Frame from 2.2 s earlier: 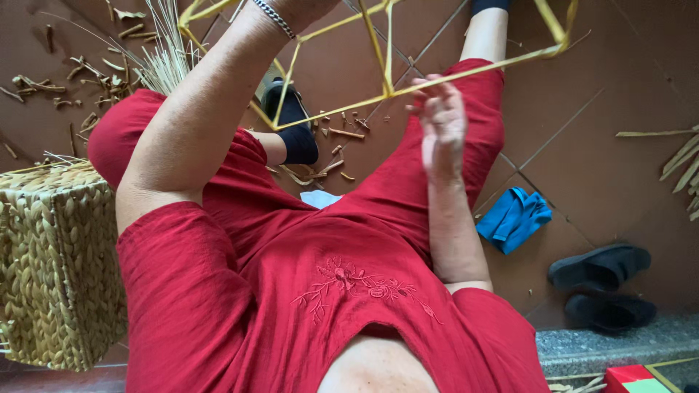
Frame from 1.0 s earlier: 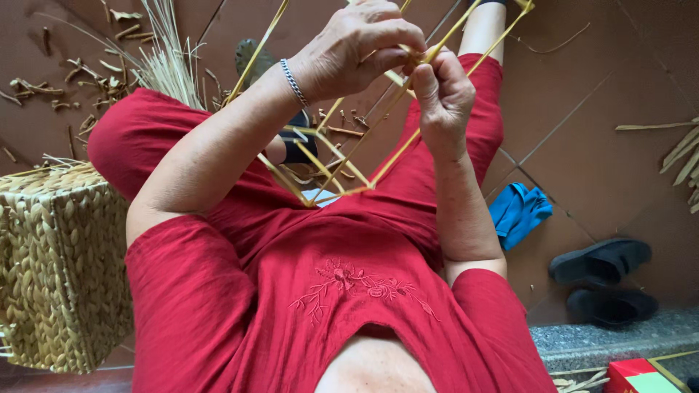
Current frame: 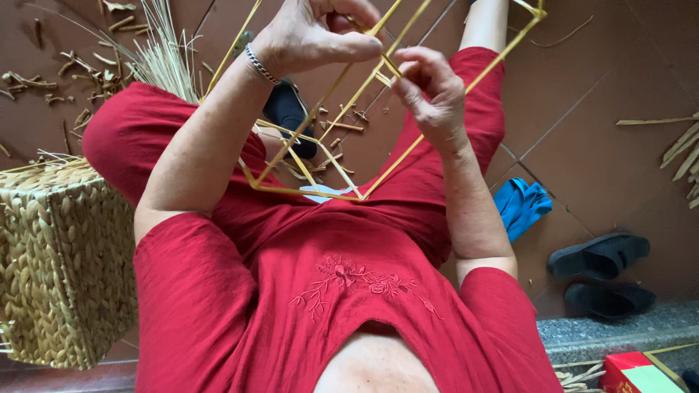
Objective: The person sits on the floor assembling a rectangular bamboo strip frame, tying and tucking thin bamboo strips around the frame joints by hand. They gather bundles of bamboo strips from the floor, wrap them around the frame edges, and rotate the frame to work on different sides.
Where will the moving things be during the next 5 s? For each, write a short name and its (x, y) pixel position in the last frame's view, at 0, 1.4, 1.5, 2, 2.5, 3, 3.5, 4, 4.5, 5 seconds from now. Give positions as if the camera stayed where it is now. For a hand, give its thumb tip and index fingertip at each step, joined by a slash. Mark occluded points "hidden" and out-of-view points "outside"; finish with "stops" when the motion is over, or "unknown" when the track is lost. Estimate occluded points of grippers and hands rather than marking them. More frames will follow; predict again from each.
rectangular wire frame wrapped in yellow bamboo strips: (355, 87) (383, 79) (376, 66) (363, 57) (350, 47) (358, 34) (382, 24) (368, 15) (360, 30) (372, 37)
left hand: (372, 47)/(376, 35) (356, 27)/(345, 18) (375, 6)/(380, 9) unknown
right hand: (393, 83)/(400, 68) (417, 65)/(426, 80) (408, 56)/(422, 52) (482, 68)/(535, 39) (498, 54)/(467, 67) (480, 57)/(455, 68) (503, 25)/(477, 36) (498, 25)/(476, 33) (509, 25)/(491, 33) (507, 20)/(491, 25)

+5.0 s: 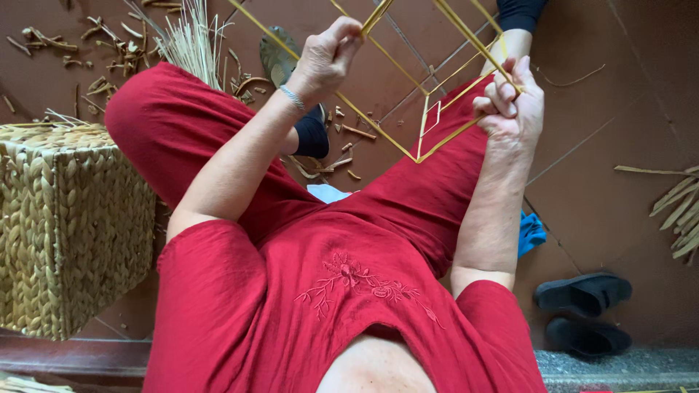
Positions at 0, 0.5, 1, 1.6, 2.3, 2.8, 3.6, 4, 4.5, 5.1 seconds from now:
rectangular wire frame wrapped in yellow bamboo strips: (399, 55) (388, 66) (401, 76) (406, 65) (400, 63) (386, 69) (355, 55) (350, 53) (351, 49) (350, 47)
left hand: (359, 40)/(360, 30) (346, 49)/(354, 33) (343, 69)/(334, 69) (358, 59)/(358, 57) (390, 5)/(391, 23) (397, 69)/(399, 67) (437, 110)/(437, 109) (432, 116)/(432, 114) (427, 119)/(424, 117) (434, 113)/(426, 108)
right hand: (529, 58)/(514, 61) (498, 60)/(488, 66) (517, 21)/(510, 52) (496, 75)/(486, 75) (470, 112)/(458, 106) (491, 76)/(479, 66) (494, 82)/(472, 68) (503, 71)/(488, 64) (501, 51)/(485, 57) (468, 99)/(458, 109)

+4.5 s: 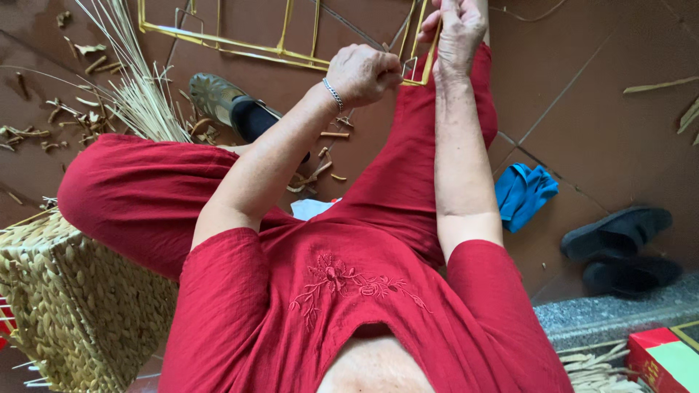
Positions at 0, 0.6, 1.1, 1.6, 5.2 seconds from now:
rectangular wire frame wrapped in yellow bamboo strips: (295, 31) (294, 28) (314, 19) (316, 9) outside
left hand: (396, 77)/(393, 76) (401, 68)/(392, 66) (396, 51)/(378, 43) (277, 25)/(273, 21) unknown
right hand: outside (433, 41)/(427, 55) (438, 25)/(432, 35) outside outside

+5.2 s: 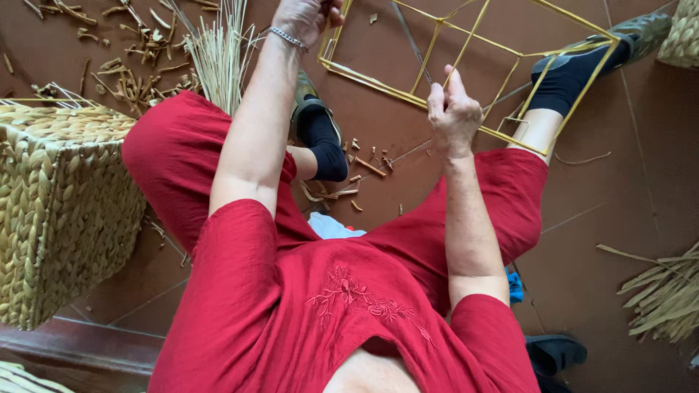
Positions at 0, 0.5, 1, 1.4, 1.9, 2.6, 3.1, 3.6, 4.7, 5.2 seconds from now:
rectangular wire frame wrapped in yellow bamboo strips: (464, 66) (454, 82) (449, 84) (453, 73) (443, 56) (459, 110) (436, 111) (436, 112) (452, 113) (456, 117)
right hand: (438, 86)/(448, 65) (424, 122)/(437, 99) (426, 112)/(439, 91) (442, 88)/(453, 68) (498, 70)/(509, 50) (536, 138)/(540, 114) (500, 176)/(524, 171) (448, 162)/(455, 162) (438, 162)/(453, 155) (392, 137)/(401, 135)

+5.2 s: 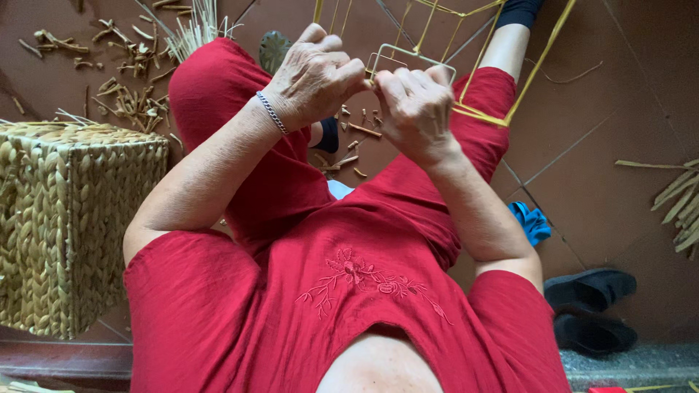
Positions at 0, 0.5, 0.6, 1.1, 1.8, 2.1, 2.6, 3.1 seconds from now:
rectangular wire frame wrapped in yellow bamboo strips: (431, 49) (425, 45) (429, 45) (433, 48) (414, 73) (419, 76) (410, 72) (405, 73)
right hand: (374, 85)/(381, 79) (383, 91)/(397, 93) (383, 93)/(397, 96) (378, 115)/(392, 118) (367, 148)/(372, 145) (365, 149)/(370, 148) (361, 145)/(368, 151) (356, 149)/(361, 149)

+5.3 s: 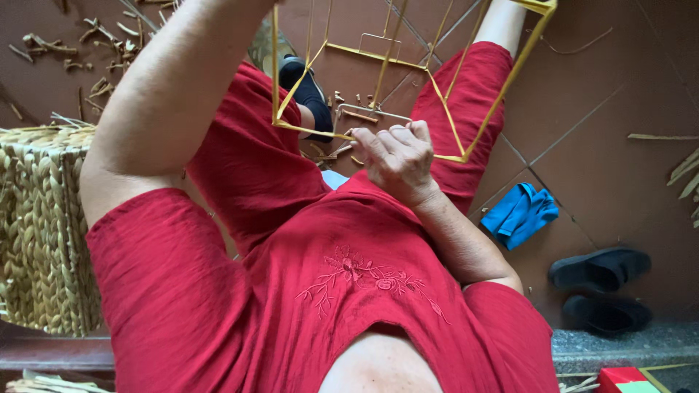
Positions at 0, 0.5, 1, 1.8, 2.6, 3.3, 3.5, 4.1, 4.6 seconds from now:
rectangular wire frame wrapped in yellow bamboo strips: (393, 60) (404, 45) outside (381, 32) (376, 22) (380, 29) (381, 29) (380, 33) (384, 37)
right hand: (358, 140)/(357, 131) (384, 103)/(386, 99) outside (546, 46)/(557, 25) (491, 50)/(505, 55) (492, 58)/(504, 63) (493, 49)/(504, 50) (498, 41)/(508, 35) (514, 36)/(510, 34)

